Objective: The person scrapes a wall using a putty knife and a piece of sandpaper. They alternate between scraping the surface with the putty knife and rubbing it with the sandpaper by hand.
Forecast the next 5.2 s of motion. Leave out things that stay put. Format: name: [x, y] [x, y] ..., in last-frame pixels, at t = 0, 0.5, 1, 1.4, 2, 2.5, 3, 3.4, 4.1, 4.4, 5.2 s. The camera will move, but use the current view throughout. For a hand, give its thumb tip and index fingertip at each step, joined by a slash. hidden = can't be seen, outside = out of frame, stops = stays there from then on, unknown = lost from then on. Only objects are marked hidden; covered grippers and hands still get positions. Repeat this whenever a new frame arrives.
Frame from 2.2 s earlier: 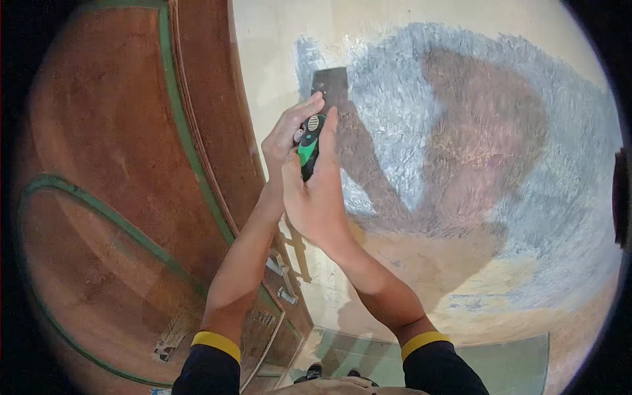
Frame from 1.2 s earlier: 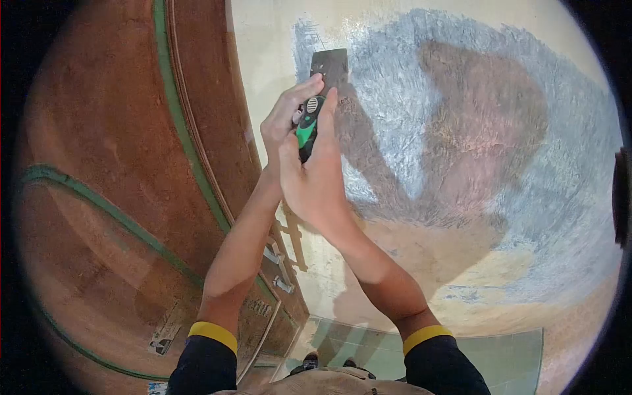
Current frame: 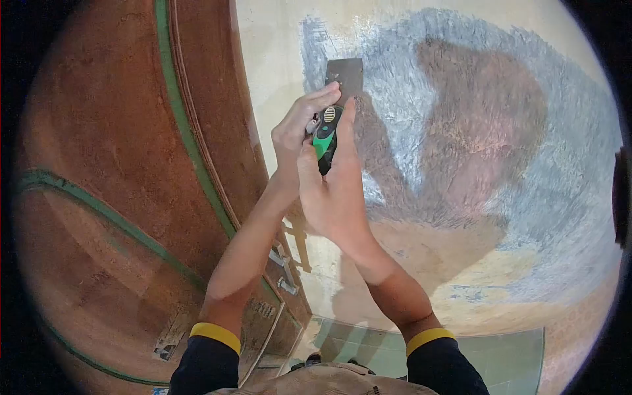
putty knife with green and black handle: [331, 113] [327, 109] [324, 96] [332, 102] [338, 106] [342, 127] [325, 114] [326, 119] [315, 105] [322, 122] [369, 308]
folded piece of sandpaper: [311, 125] [309, 122] [305, 108] [312, 114] [317, 118] [311, 148] [296, 82] [295, 83] [286, 71] [295, 83] hidden
left hand: [337, 115]/[335, 91] [331, 115]/[334, 90] [334, 107]/[334, 81] [337, 107]/[340, 80] [337, 112]/[346, 84] [306, 101]/[323, 112] [324, 72]/[327, 90] [325, 69]/[322, 87] [324, 61]/[316, 84] [326, 76]/[320, 96] [363, 294]/[355, 304]
right hand: [307, 148]/[352, 106] [305, 142]/[355, 98] [301, 132]/[344, 93] [314, 136]/[356, 98] [324, 138]/[362, 98] [340, 157]/[354, 120] [328, 137]/[339, 106] [330, 138]/[339, 108] [317, 128]/[330, 95] [323, 146]/[337, 111] [369, 321]/[373, 304]

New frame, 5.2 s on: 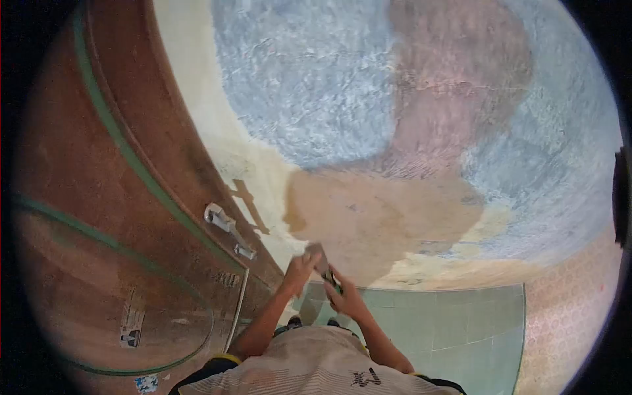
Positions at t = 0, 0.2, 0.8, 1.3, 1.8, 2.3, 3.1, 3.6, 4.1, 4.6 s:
putty knife with green and black handle: [326, 270] [338, 305] [362, 290] [364, 286] [376, 277] [374, 278] [375, 278] [376, 277] [535, 75] [498, 13]
folded piece of sandpaper: hidden hidden hidden hidden [256, 175] [276, 42] outside outside [445, 16] [468, 25]
left hand: [318, 255]/[313, 266] [326, 295]/[322, 308] [349, 275]/[348, 286] [349, 267]/[349, 281] [258, 157]/[248, 160] [284, 18]/[278, 15] outside outside [446, 21]/outside [475, 17]/outside
right hand: [326, 284]/[330, 265] [341, 313]/[342, 309] [360, 300]/[361, 303] [365, 299]/[364, 303] [374, 288]/[374, 296] [372, 289]/[372, 296] [373, 286]/[373, 295] [377, 291]/[379, 283] [526, 101]/[538, 62] [496, 40]/[497, 10]

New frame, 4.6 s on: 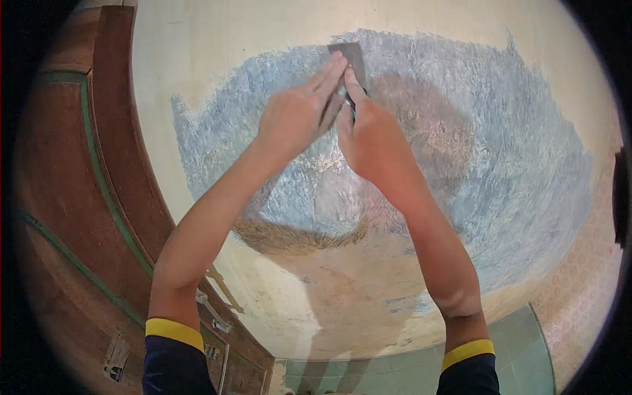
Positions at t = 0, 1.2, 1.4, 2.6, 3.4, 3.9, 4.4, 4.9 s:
putty knife with green and black handle: [353, 84] [353, 96] [363, 127] [328, 84] [323, 82] [317, 85] [318, 95] [320, 75]
folded piece of sandpaper: [331, 109] [333, 111] [337, 125] hidden hidden hidden hidden hidden
left hand: [337, 98]/[343, 60] [334, 101]/[342, 67] [336, 119]/[343, 95] [316, 83]/[328, 61] [311, 84]/[324, 59] [314, 85]/[325, 59] [317, 94]/[329, 67] [317, 78]/[333, 48]
right hand: [348, 112]/[354, 81] [344, 114]/[347, 94] [354, 162]/[354, 123] [312, 118]/[340, 79] [310, 113]/[332, 75] [304, 117]/[326, 83] [303, 131]/[327, 94] [310, 105]/[330, 69]

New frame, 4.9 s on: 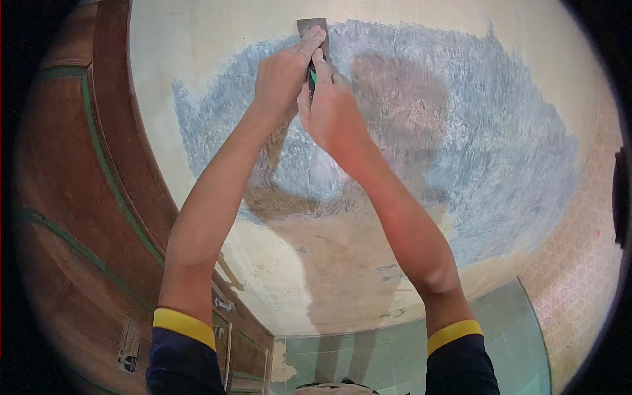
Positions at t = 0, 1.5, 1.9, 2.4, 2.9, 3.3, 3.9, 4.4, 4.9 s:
putty knife with green and black handle: [315, 61] [302, 75] [296, 63] [294, 70] [295, 72] [295, 64] [303, 68] [337, 238] [346, 376]
left hand: [311, 64]/[326, 38] [296, 73]/[308, 49] [295, 64]/[307, 40] [292, 66]/[306, 43] [294, 75]/[310, 53] [301, 66]/[314, 40] [303, 67]/[314, 43] [336, 233]/[349, 220] [342, 370]/[348, 367]
right hand: [308, 87]/[324, 57] [290, 103]/[300, 67] [286, 98]/[301, 64] [280, 107]/[294, 76] [283, 111]/[298, 77] [284, 99]/[300, 64] [292, 103]/[305, 69] [324, 264]/[339, 238] [340, 381]/[344, 381]

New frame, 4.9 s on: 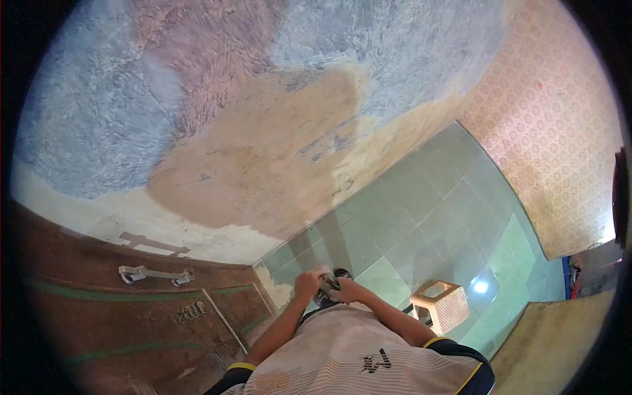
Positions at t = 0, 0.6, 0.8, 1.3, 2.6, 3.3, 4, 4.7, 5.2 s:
putty knife with green and black handle: [330, 282] [331, 265] [333, 253] [370, 226] [349, 152] [335, 49] [331, 43] [331, 47] [336, 54]
folded piece of sandpaper: hidden [308, 268] [313, 263] [357, 248] [327, 164] [337, 58] [336, 49] [335, 52] [337, 63]
left hand: [323, 277]/[327, 270] [314, 266]/[310, 255] [321, 261]/[311, 250] [356, 236]/[341, 232] [330, 158]/[324, 144] [329, 63]/[329, 26] [335, 54]/[329, 19] [335, 55]/[332, 24] [338, 59]/[332, 34]
right hand: [327, 292]/[331, 289] [320, 275]/[321, 281] [323, 269]/[331, 273] [363, 246]/[371, 244] [360, 158]/[357, 158] [349, 63]/[336, 50] [351, 52]/[331, 42] [350, 53]/[329, 42] [354, 62]/[337, 52]

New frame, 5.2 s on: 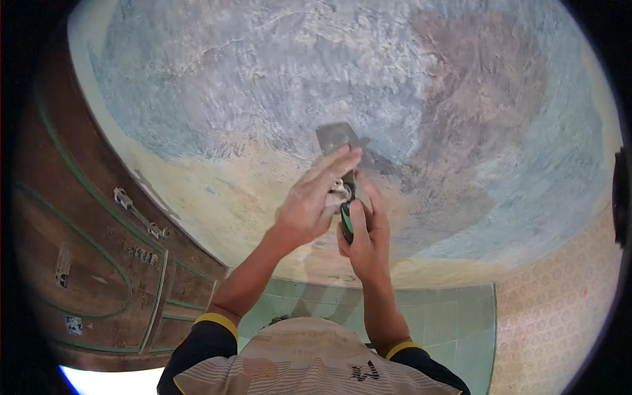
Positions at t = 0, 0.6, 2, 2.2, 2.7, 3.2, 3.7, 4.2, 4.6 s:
putty knife with green and black handle: [346, 182] [282, 186] [275, 197] [280, 195] [278, 200] [274, 193] [267, 184] [268, 184] [263, 183]
folded piece of sandpaper: [336, 194] [270, 204] [260, 211] [265, 206] [262, 208] [261, 201] [249, 189] [254, 190] [244, 185]
left hand: [342, 189]/[356, 157] [273, 199]/[275, 169] [266, 197]/[274, 181] [270, 196]/[278, 181] [266, 196]/[277, 186] [268, 188]/[274, 177] [256, 174]/[266, 162] [262, 176]/[268, 169] [253, 178]/[268, 160]
right hand: [356, 204]/[356, 178] [287, 201]/[289, 175] [280, 213]/[281, 187] [283, 208]/[284, 185] [280, 212]/[280, 187] [279, 204]/[278, 178] [271, 197]/[275, 171] stops

